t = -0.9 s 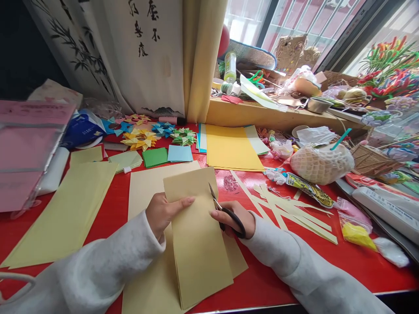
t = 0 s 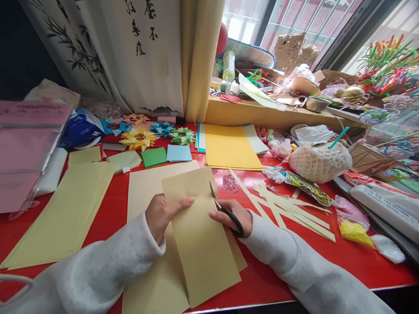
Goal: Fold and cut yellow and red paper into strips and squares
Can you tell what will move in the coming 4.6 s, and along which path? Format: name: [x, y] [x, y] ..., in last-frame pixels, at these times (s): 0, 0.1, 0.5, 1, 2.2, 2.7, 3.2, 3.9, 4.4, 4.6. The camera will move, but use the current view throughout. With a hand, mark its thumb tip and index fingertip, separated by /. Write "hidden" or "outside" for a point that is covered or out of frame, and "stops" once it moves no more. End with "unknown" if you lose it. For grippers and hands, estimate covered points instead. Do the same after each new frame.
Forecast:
black-handled scissors: [223, 210] [222, 211] [220, 209] [220, 209] [223, 207] [225, 200] [232, 181] [236, 190] stops
pale yellow paper rectangle: [200, 235] [200, 236] [201, 234] [202, 236] [206, 248] [203, 247] [186, 234] [178, 227] stops
pale yellow offcut strips: hidden hidden hidden hidden hidden [231, 254] [231, 254] [218, 239] [226, 217] [287, 213]
left hand: [195, 198]/[197, 188] [194, 198]/[197, 189] [194, 198]/[196, 187] [197, 201]/[199, 191] [200, 209]/[204, 197] [199, 207]/[201, 198] [188, 195]/[190, 189] [184, 192]/[184, 186] stops
right hand: [207, 217]/[208, 219] [207, 216]/[209, 220] [206, 216]/[214, 221] [206, 215]/[213, 221] [209, 207]/[212, 216] [214, 197]/[215, 205] [238, 188]/[237, 174] [209, 213]/[214, 199] [229, 198]/[219, 196] [277, 178]/[259, 174]

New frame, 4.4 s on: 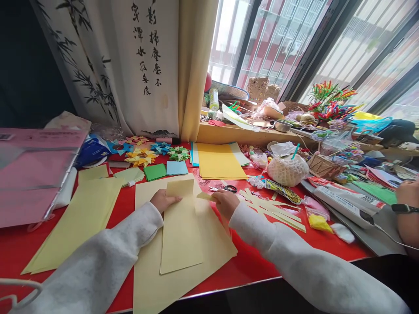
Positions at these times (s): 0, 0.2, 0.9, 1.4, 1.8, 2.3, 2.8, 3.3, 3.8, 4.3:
pale yellow paper rectangle: [181, 226] [181, 225] [185, 220] [192, 210] [191, 209] [193, 227] [196, 250] [92, 207] [86, 219] hidden
pale yellow offcut strips: [219, 214] [262, 205] [283, 216] stops
left hand: [185, 197]/[184, 193] [186, 197]/[185, 193] [183, 191]/[185, 186] [183, 190]/[184, 188] [185, 190]/[185, 191] [182, 187]/[191, 177] [175, 198]/[175, 201] [47, 225]/[45, 229] [66, 240]/[26, 257] unknown
right hand: [221, 200]/[213, 199] [253, 180]/[241, 179] [194, 204]/[192, 208] [200, 198]/[197, 203] [200, 197]/[196, 200] [194, 207]/[199, 214] [198, 227]/[194, 226] [213, 191]/[194, 194] [206, 201]/[193, 205] [204, 205]/[191, 210]

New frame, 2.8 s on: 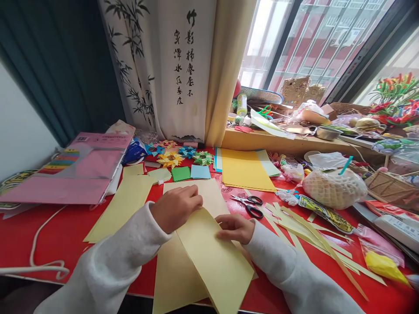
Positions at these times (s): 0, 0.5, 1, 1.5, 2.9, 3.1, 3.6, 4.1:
pale yellow paper rectangle: [215, 259] [131, 199] [126, 208] hidden hidden hidden hidden hidden
stack of pale yellow paper rectangles: [123, 207] [123, 207] [125, 211] hidden [188, 220] [189, 218] [188, 215] [189, 212]
left hand: [198, 202]/[198, 205] [102, 208]/[101, 210] [112, 222]/[87, 229] unknown
right hand: [219, 235]/[214, 233] [237, 201]/[216, 201] [229, 211]/[214, 212] [226, 213]/[212, 216] [221, 212]/[231, 186] [223, 209]/[217, 194] [224, 208]/[224, 190] [223, 208]/[219, 203]

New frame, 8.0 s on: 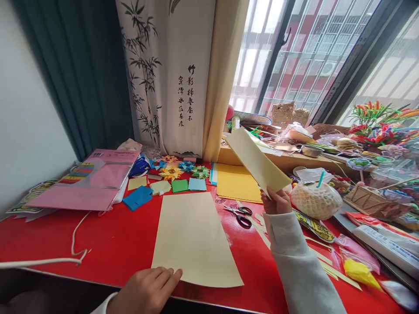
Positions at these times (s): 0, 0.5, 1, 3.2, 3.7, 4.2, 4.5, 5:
stack of pale yellow paper rectangles: [257, 162] [284, 162] [205, 229] stops
large pale yellow sheet: [193, 238] [187, 168] [221, 156] hidden hidden [283, 215] [269, 187] [256, 189]
golden yellow paper sheets: [237, 183] [237, 183] [237, 183] hidden [239, 179] [241, 164] [243, 152] [245, 159]
left hand: [166, 277]/[183, 270] [155, 190]/[156, 176] [198, 208]/[214, 192] unknown
right hand: [267, 189]/[270, 179] [284, 189]/[282, 179] [234, 223]/[230, 208] unknown

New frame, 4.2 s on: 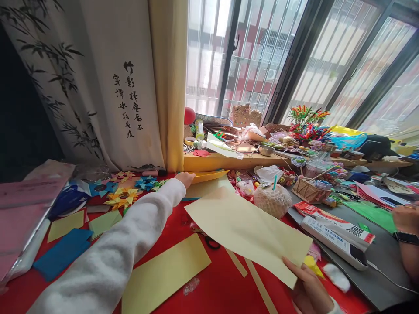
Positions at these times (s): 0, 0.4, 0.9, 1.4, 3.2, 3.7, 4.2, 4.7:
stack of pale yellow paper rectangles: [166, 275] [166, 275] [166, 275] [166, 275] [166, 275] [166, 275] [169, 277] [169, 262]
large pale yellow sheet: [249, 227] [235, 196] [224, 199] [221, 180] stops
golden yellow paper sheets: [206, 176] [206, 164] [208, 172] [202, 170] [209, 192] [206, 195] stops
left hand: [192, 182]/[192, 177] [186, 169]/[194, 166] [187, 166]/[192, 164] [188, 161]/[193, 157] [198, 206]/[207, 201] [194, 235]/[191, 218] [144, 298]/[145, 264] [142, 269]/[142, 265]
right hand: [284, 256]/[285, 244] [242, 215]/[246, 209] [227, 209]/[228, 203] [201, 227]/[199, 235] unknown

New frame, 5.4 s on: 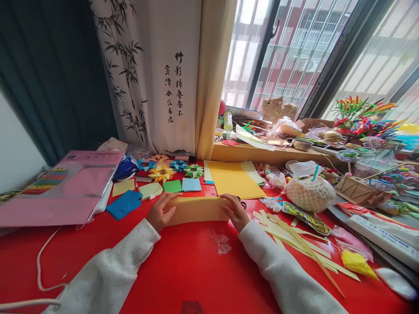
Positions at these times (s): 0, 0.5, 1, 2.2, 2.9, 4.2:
stack of pale yellow paper rectangles: [198, 211] [199, 211] [199, 211] [199, 207] [199, 208] [210, 194]
left hand: [175, 206]/[181, 196] [177, 208]/[183, 199] [178, 208]/[186, 199] [179, 208]/[176, 200] [175, 203]/[180, 193] [137, 177]/[136, 175]
right hand: [224, 207]/[221, 196] [227, 206]/[226, 198] [228, 206]/[224, 201] [226, 208]/[222, 199] [226, 208]/[222, 198] [229, 207]/[229, 202]

